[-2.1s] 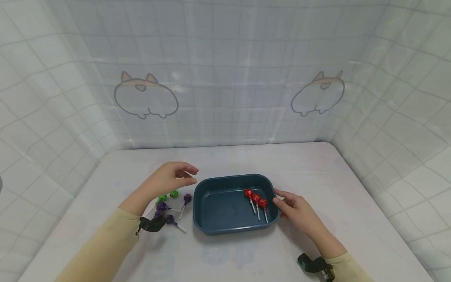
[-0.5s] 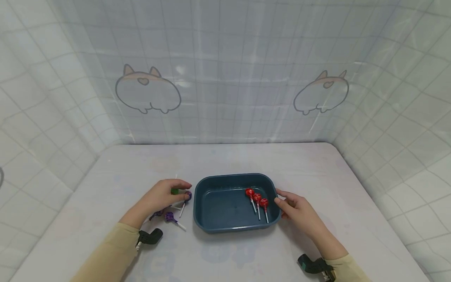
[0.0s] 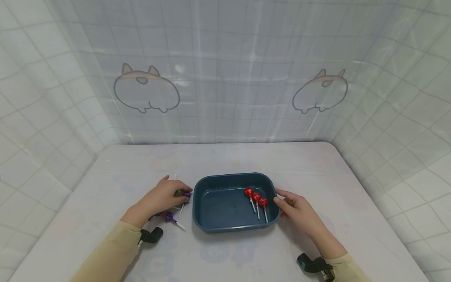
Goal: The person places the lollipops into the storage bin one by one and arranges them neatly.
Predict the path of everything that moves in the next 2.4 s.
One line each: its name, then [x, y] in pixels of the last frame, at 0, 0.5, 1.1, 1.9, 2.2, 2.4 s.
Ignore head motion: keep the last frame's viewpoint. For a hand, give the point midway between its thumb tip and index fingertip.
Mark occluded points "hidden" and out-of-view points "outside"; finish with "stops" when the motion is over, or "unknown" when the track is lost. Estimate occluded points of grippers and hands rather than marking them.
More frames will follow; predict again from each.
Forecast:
purple lollipop: [186, 198] [183, 194] [182, 173] [219, 182] [229, 183] [237, 181]
left hand: [183, 198] [181, 191] [177, 171] [213, 178] [225, 180] [232, 177]

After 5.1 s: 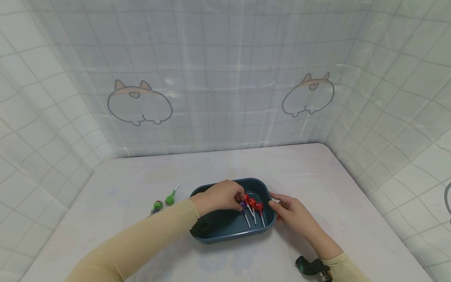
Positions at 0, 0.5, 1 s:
left hand: [237, 208] [234, 200] [216, 190]

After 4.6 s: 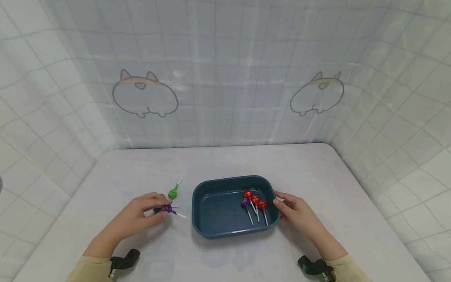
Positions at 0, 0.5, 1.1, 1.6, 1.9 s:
purple lollipop: [171, 211] [171, 206] [181, 200] [213, 191] [226, 193]
left hand: [162, 212] [159, 204] [172, 198] [206, 187] [221, 190]

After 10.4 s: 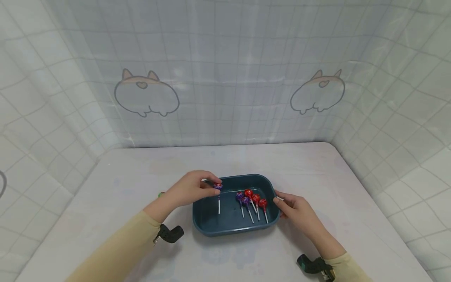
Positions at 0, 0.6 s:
purple lollipop: [218, 193] [233, 199]
left hand: [214, 190] [227, 196]

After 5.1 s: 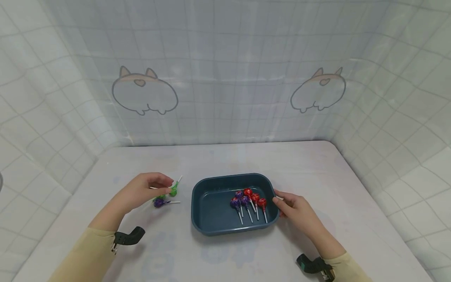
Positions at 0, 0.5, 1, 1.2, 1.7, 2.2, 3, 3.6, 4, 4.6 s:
purple lollipop: [162, 202] [162, 202] [162, 203] [161, 201] [161, 203] [160, 200] [160, 197] [155, 196] [159, 194] [173, 189]
left hand: [164, 189] [154, 197] [152, 205] [152, 205] [152, 206] [150, 204] [148, 197] [147, 193] [149, 191] [164, 185]

